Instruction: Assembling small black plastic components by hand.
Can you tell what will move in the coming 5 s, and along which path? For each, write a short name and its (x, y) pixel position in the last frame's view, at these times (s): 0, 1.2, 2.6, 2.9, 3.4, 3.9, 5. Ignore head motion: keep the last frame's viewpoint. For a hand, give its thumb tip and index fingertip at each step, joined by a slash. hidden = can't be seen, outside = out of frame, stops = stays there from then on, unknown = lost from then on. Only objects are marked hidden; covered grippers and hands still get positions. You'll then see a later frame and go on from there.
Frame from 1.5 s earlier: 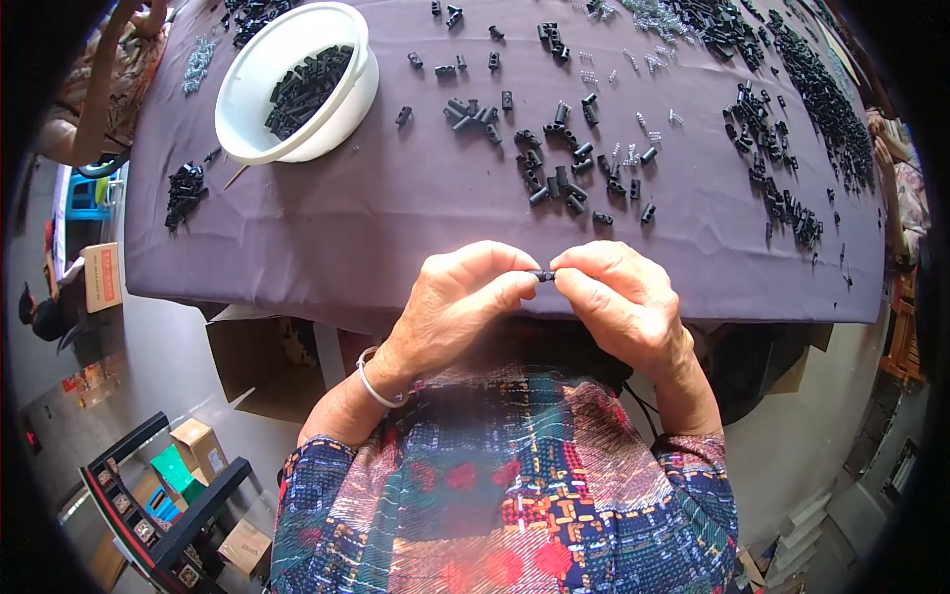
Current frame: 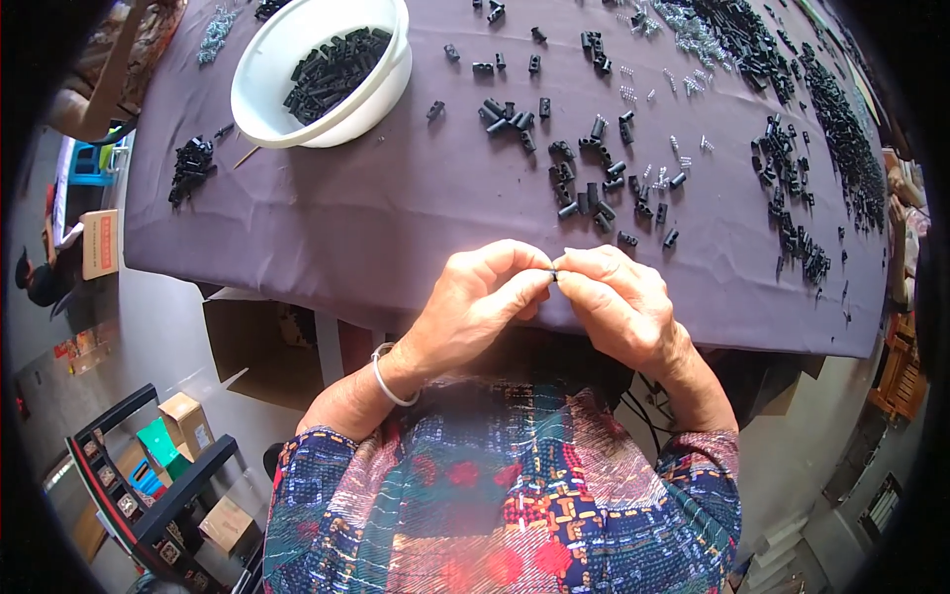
small black plastic tube assembly: (554, 275) (571, 267) (577, 286) (578, 285) (574, 286) (395, 158) hidden
small black plastic tube: (671, 239) (671, 239) (671, 239) (671, 239) (671, 239) (671, 239) (607, 273)
left hand: (546, 279)/(550, 275) (549, 250)/(570, 261) (547, 265)/(556, 265) (552, 274)/(558, 271) (557, 282)/(561, 281) (393, 169)/(381, 160) (580, 266)/(598, 272)
right hand: (575, 294)/(568, 273) (561, 280)/(589, 246) (571, 292)/(593, 269) (569, 293)/(594, 270) (560, 289)/(589, 287) (664, 248)/(678, 240) (600, 284)/(627, 271)

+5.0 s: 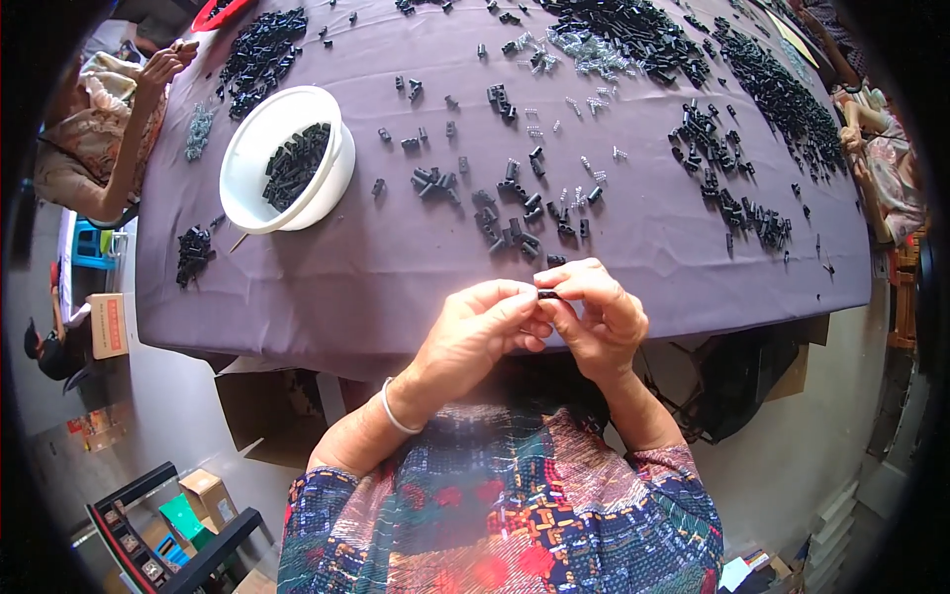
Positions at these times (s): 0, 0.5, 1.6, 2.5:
small black plastic tube: (546, 294) (533, 295) (510, 279) (515, 300)
small metal spring: hidden hidden (569, 200) (520, 298)
left hand: (518, 293)/(539, 295) (514, 300)/(525, 289) (494, 290)/(501, 277) (507, 311)/(516, 297)
right hand: (541, 305)/(557, 286) (538, 304)/(549, 292) (568, 207)/(575, 201) (529, 312)/(524, 295)

